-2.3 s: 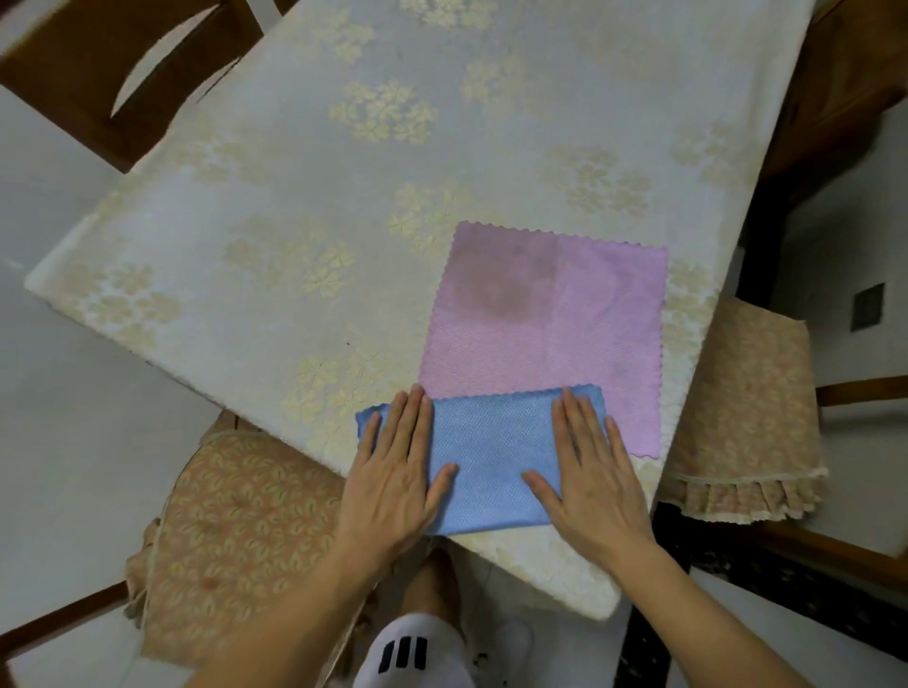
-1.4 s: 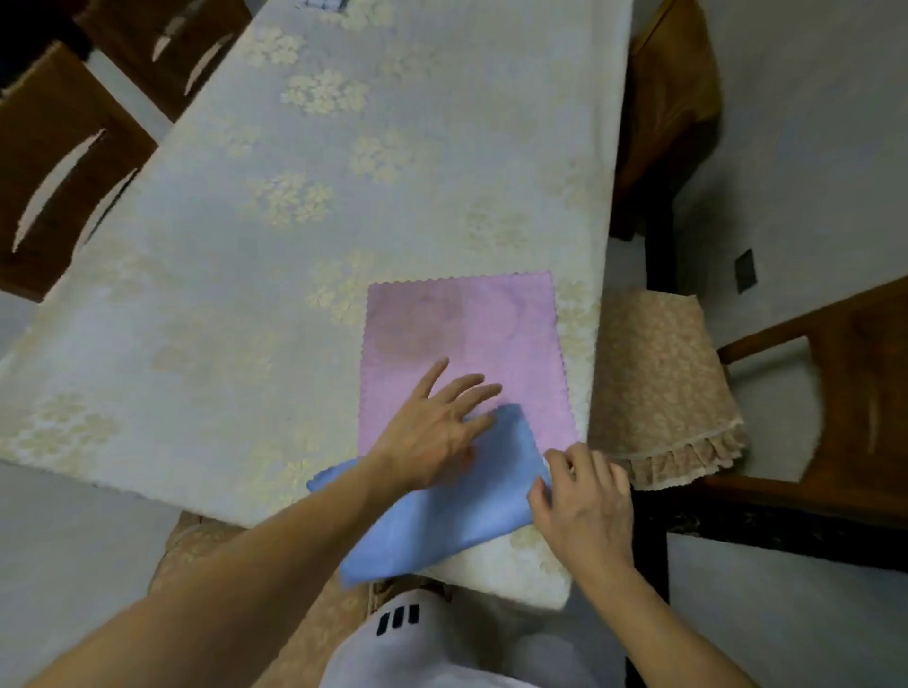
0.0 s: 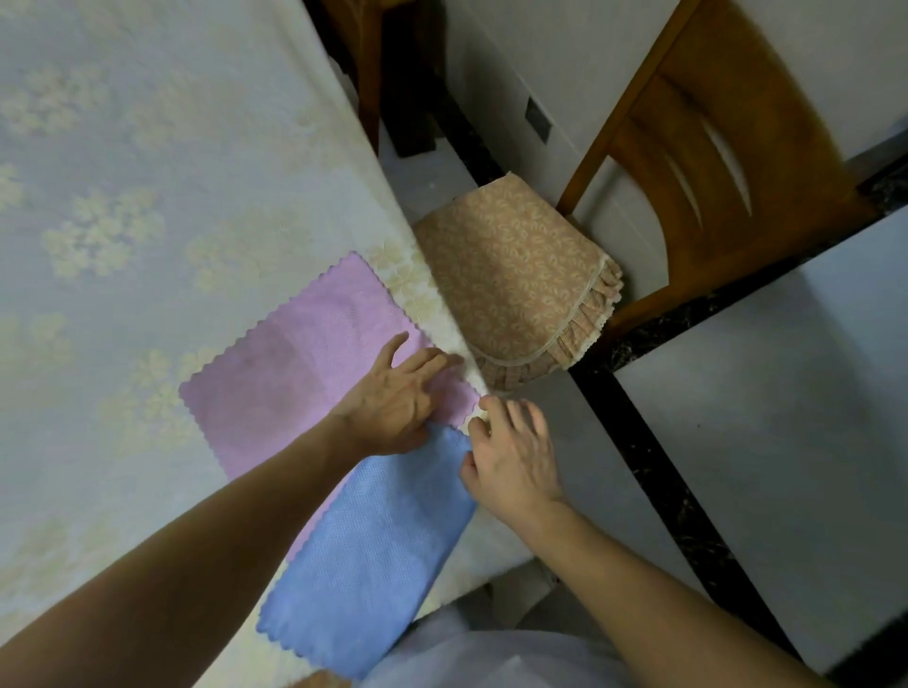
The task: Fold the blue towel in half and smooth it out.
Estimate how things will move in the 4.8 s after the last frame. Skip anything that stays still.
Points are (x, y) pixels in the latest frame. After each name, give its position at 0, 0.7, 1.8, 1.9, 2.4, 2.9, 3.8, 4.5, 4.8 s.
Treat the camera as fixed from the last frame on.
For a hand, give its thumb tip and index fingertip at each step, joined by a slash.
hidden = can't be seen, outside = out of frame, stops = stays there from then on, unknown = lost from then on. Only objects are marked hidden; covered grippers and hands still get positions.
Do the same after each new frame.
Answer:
blue towel: (376, 553) (375, 553) (393, 513) (396, 532) (394, 508) (389, 504) (396, 507) stops
left hand: (420, 429)/(427, 406) (409, 421)/(410, 415) (347, 414)/(344, 421) (340, 445)/(339, 452) (323, 556)/(325, 553) (314, 564)/(312, 560) (385, 493)/(365, 430) (325, 468)/(322, 468) (334, 469)/(328, 473)
right hand: (477, 460)/(486, 441) (472, 467)/(481, 447) (486, 435)/(485, 426) (485, 466)/(481, 461) (445, 562)/(443, 564) (439, 589)/(439, 581) (406, 516)/(430, 437) (454, 502)/(467, 509) (441, 497)/(456, 505)

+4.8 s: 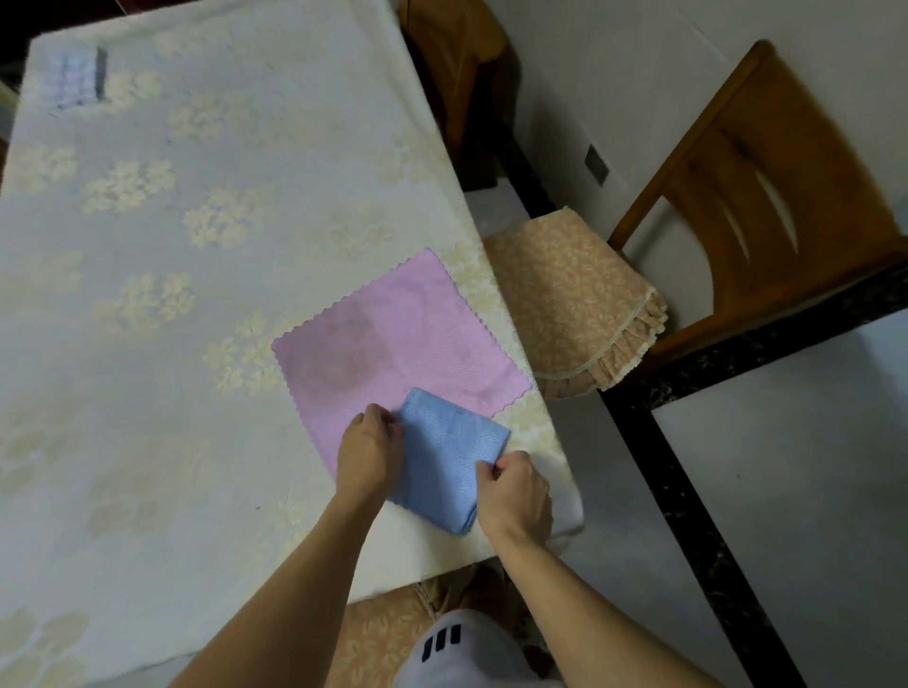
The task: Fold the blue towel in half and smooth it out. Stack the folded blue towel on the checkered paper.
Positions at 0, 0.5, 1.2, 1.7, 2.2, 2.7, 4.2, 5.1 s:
blue towel: (445, 460) (444, 460) (400, 386) (386, 373) (400, 482) outside hidden hidden
left hand: (393, 423)/(386, 428) (399, 423)/(391, 424) (344, 367)/(349, 391) (309, 373)/(319, 392) (311, 535)/(332, 539) outside unknown
right hand: (485, 460)/(496, 472) (474, 454)/(478, 473) (449, 341)/(458, 363) (431, 303)/(433, 325) (400, 389)/(416, 405) outside unknown

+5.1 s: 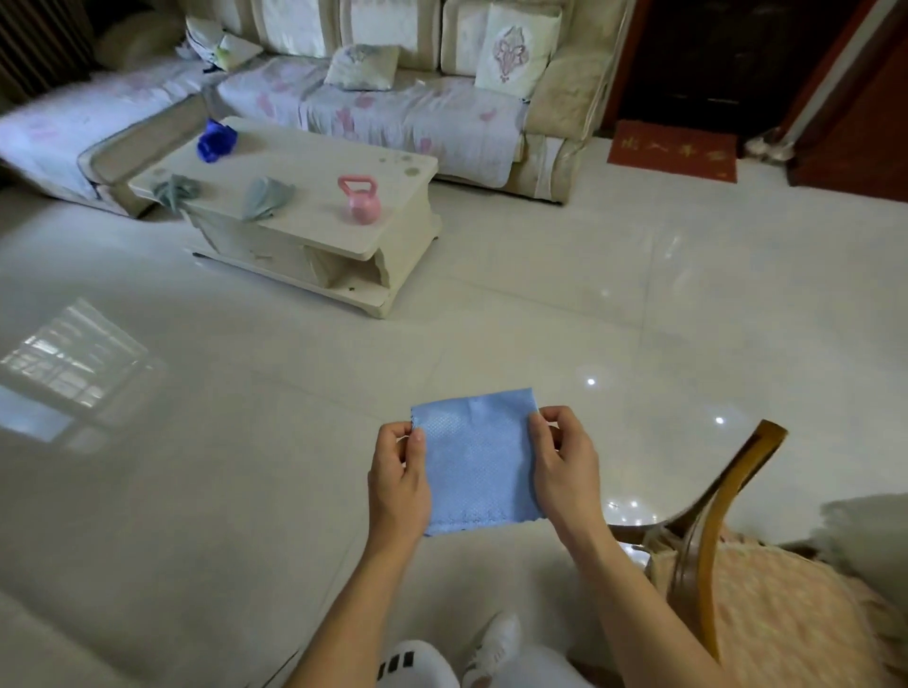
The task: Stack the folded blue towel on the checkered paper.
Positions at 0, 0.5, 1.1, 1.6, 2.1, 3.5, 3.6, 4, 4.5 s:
blue towel: (477, 461) (556, 387) (578, 233) (603, 218) (734, 213) outside outside outside outside
left hand: (415, 431)/(422, 441) (508, 349)/(513, 358) (548, 202)/(550, 208) (580, 189)/(579, 197) (723, 176)/(718, 184) outside outside outside outside
right hand: (537, 419)/(531, 433) (615, 367)/(607, 379) (629, 226)/(621, 234) (653, 216)/(644, 221) (788, 222)/(780, 226) outside outside outside outside

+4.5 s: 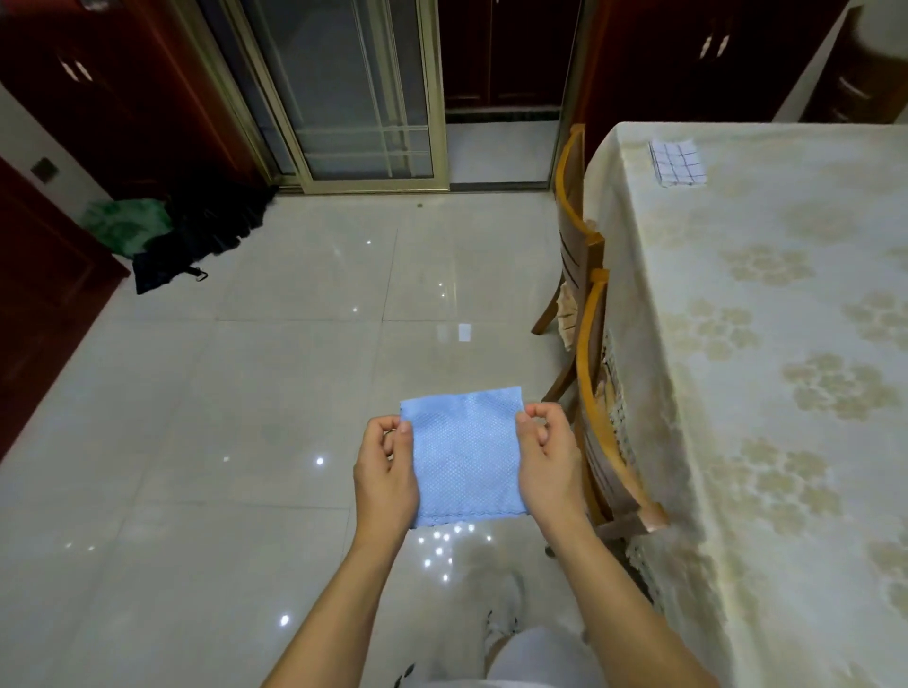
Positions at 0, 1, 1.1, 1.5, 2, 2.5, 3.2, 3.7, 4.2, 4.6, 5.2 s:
blue towel: (465, 455) (451, 287) (437, 265) (403, 214) (417, 185) (473, 128) (521, 98) (542, 71) (599, 90) (633, 132) (676, 171)
left hand: (403, 422)/(411, 437) (405, 244)/(414, 250) (391, 223)/(398, 228) (356, 168)/(361, 177) (376, 141)/(381, 150) (444, 83)/(448, 88) (503, 54)/(504, 59) (530, 29)/(531, 30) (601, 45)/(599, 47) (648, 83)/(644, 84) (696, 126)/(691, 126)
right hand: (524, 415)/(519, 424) (492, 242)/(489, 247) (474, 220)/(471, 225) (431, 170)/(429, 176) (444, 142)/(441, 146) (504, 90)/(502, 91) (554, 65)/(551, 67) (569, 35)/(566, 37) (626, 55)/(620, 57) (663, 106)/(657, 107) (710, 150)/(704, 155)

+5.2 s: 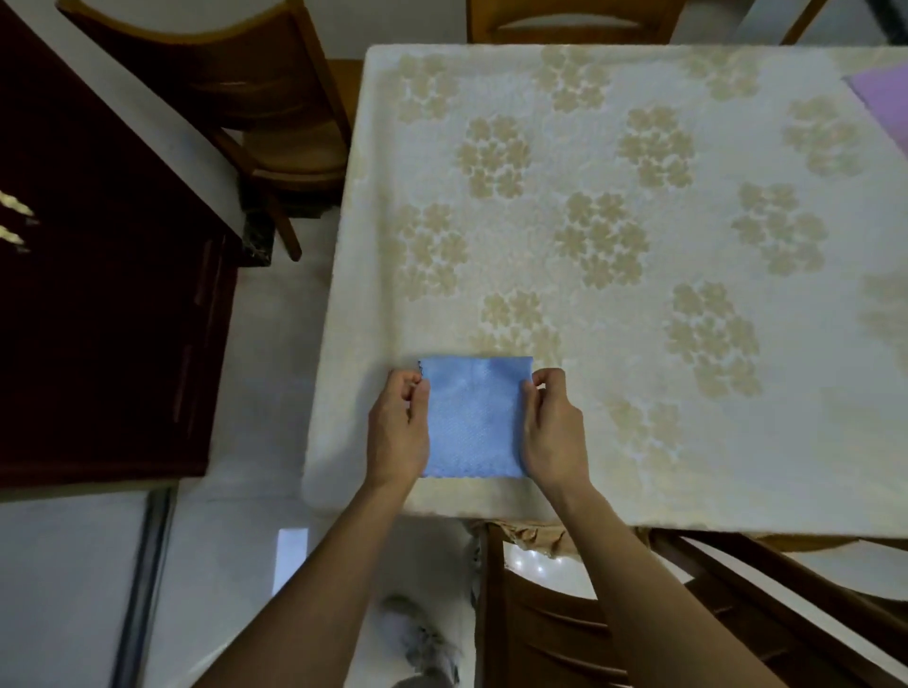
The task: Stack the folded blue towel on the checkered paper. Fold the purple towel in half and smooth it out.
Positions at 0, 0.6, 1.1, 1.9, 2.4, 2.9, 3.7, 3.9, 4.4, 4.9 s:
left hand: (421, 383)/(422, 393) (424, 368)/(420, 373) (426, 382)/(418, 392) (402, 404)/(392, 402) (370, 424)/(355, 322) (298, 603)/(291, 417) unknown
right hand: (528, 385)/(530, 395) (518, 365)/(519, 373) (519, 381)/(525, 390) (532, 400)/(543, 386) (459, 440)/(511, 336) (393, 669)/(507, 447) unknown

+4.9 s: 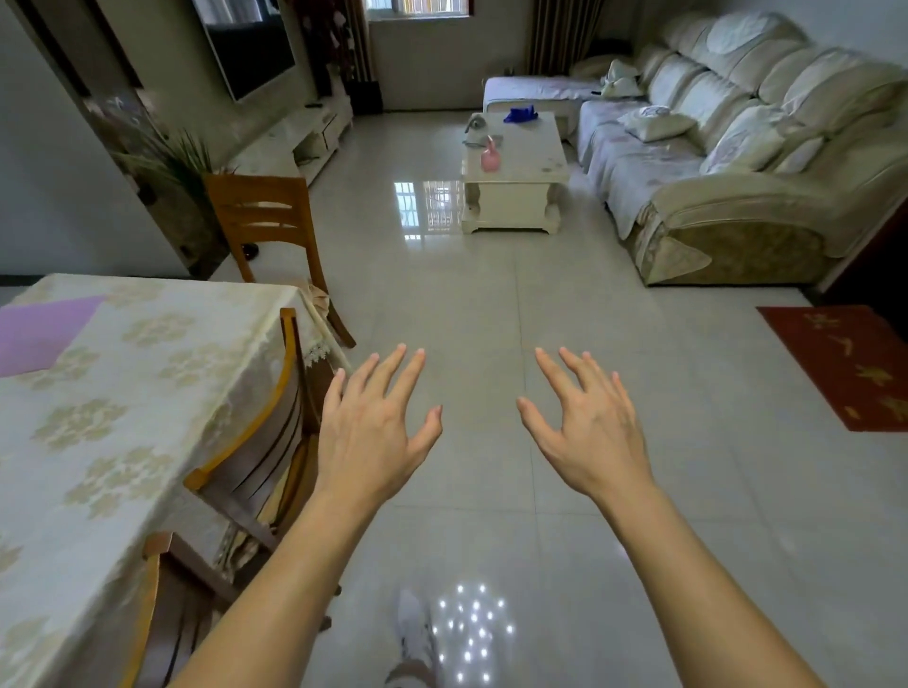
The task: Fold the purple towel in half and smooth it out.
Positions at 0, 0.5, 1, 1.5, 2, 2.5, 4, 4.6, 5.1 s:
left hand: (433, 407)/(413, 353) (415, 333)/(402, 299) (374, 247)/(366, 224) (401, 214)/(392, 198) (455, 166)/(443, 158) (435, 147)/(421, 143) (339, 110)/(327, 105) (324, 99)/(310, 99) (284, 107)/(269, 107)
right hand: (526, 404)/(542, 354) (494, 322)/(510, 295) (428, 242)/(447, 228) (442, 215)/(455, 205) (488, 160)/(494, 156) (465, 153)/(468, 149) (363, 106)/(363, 105) (340, 96)/(336, 98) (298, 98)/(290, 100)

